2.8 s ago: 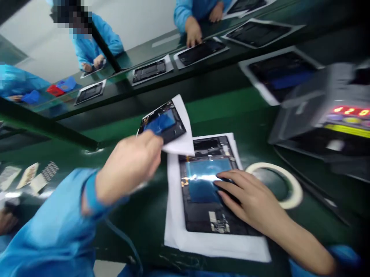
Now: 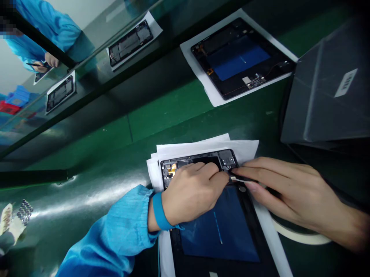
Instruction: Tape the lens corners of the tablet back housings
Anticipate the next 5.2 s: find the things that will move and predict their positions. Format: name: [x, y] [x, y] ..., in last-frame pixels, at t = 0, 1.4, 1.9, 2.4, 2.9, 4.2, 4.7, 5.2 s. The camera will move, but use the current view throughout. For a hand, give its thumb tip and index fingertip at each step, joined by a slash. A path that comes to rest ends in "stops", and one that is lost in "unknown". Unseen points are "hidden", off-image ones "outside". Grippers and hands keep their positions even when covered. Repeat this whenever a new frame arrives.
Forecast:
right hand: [247, 180]/[231, 175] [241, 179]/[234, 176] [241, 178]/[234, 176] [241, 179]/[234, 176] [242, 178]/[232, 177] stops

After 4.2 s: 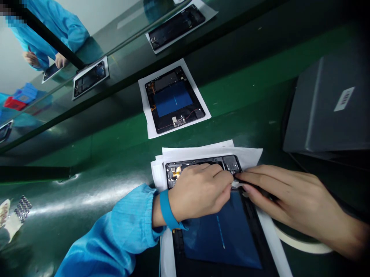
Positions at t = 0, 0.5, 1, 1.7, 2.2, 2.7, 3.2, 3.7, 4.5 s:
small piece of white tape: [237, 184] [237, 184] [233, 182] [235, 182] [235, 172] [235, 173] [236, 173] [234, 173] hidden
right hand: [246, 183]/[237, 182] [246, 182]/[237, 181] [245, 181]/[239, 176] [249, 179]/[242, 176] [244, 174]/[240, 171] [243, 174]/[240, 172] [244, 174]/[239, 173] [243, 173]/[239, 172] [243, 187]/[236, 182]

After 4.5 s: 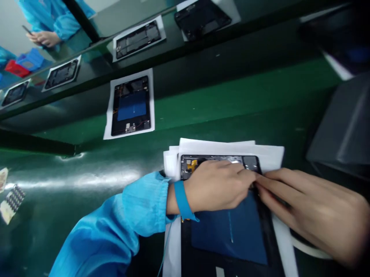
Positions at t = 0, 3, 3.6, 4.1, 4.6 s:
black tablet back housing on paper sheet: [131, 105] [94, 109] [86, 112] [90, 120] [89, 115]
small piece of white tape: hidden outside [334, 211] [208, 185] [204, 168]
left hand: [251, 186]/[242, 185] [115, 129]/[110, 127] [95, 135]/[84, 139] [90, 135]/[83, 138] [96, 128]/[94, 131]

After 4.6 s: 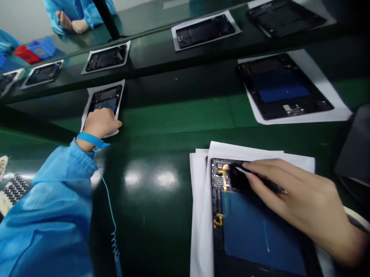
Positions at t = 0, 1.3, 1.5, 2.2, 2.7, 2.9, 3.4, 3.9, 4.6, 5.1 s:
black tablet back housing on paper sheet: [105, 106] [142, 134] [146, 141] [252, 210] [237, 210] [244, 221] [262, 228] stops
small piece of white tape: [242, 170] [221, 165] [224, 166] hidden hidden hidden hidden hidden hidden hidden
small piece of white tape: outside outside outside outside outside outside [309, 186] [312, 198] [309, 202] [315, 201]
left hand: [116, 120]/[112, 123] [151, 161]/[151, 160] [155, 170]/[157, 168] outside outside outside [300, 204]/[279, 199] [297, 182]/[279, 186] [291, 178]/[277, 184] [303, 204]/[284, 185]
right hand: [246, 173]/[242, 168] [231, 172]/[224, 166] [237, 183]/[224, 172] [301, 242]/[270, 228] outside outside [318, 189]/[308, 181] [315, 196]/[297, 180] [312, 199]/[296, 182] [325, 200]/[299, 182]

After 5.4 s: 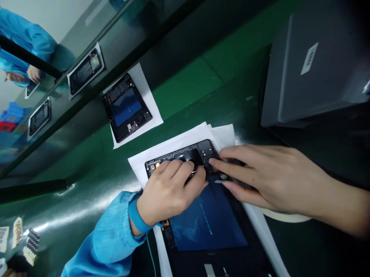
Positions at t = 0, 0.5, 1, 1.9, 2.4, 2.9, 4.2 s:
small piece of white tape: [219, 182] [220, 182] [220, 182] [216, 187] [206, 160] stops
left hand: [205, 180]/[200, 170] [205, 173]/[202, 171] [209, 173]/[207, 173] [208, 168]/[205, 173] stops
right hand: [226, 177]/[214, 164] [226, 178]/[214, 165] [226, 177]/[213, 163] [224, 179]/[216, 171] [215, 161]/[212, 158] [215, 160]/[212, 157] [219, 167]/[213, 167]

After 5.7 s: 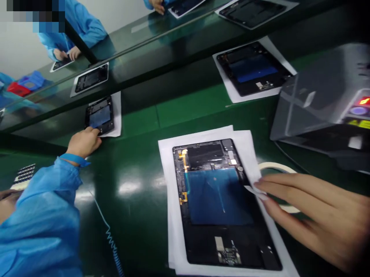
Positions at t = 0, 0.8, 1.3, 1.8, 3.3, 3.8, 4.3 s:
black tablet back housing on paper sheet: [220, 200] [220, 200] [220, 200] hidden hidden [60, 209] [60, 209]
black tablet back housing on paper sheet: [99, 116] [133, 157] [133, 154] [214, 191] [222, 167] [203, 201] [204, 202]
small piece of white tape: [256, 192] [187, 152] [184, 154] hidden hidden hidden hidden
left hand: [103, 133]/[100, 138] [140, 183]/[143, 179] [138, 179]/[141, 175] outside/[216, 276] unknown
right hand: [261, 193]/[252, 187] [191, 153]/[187, 151] [194, 158]/[187, 155] [274, 226]/[249, 215] unknown

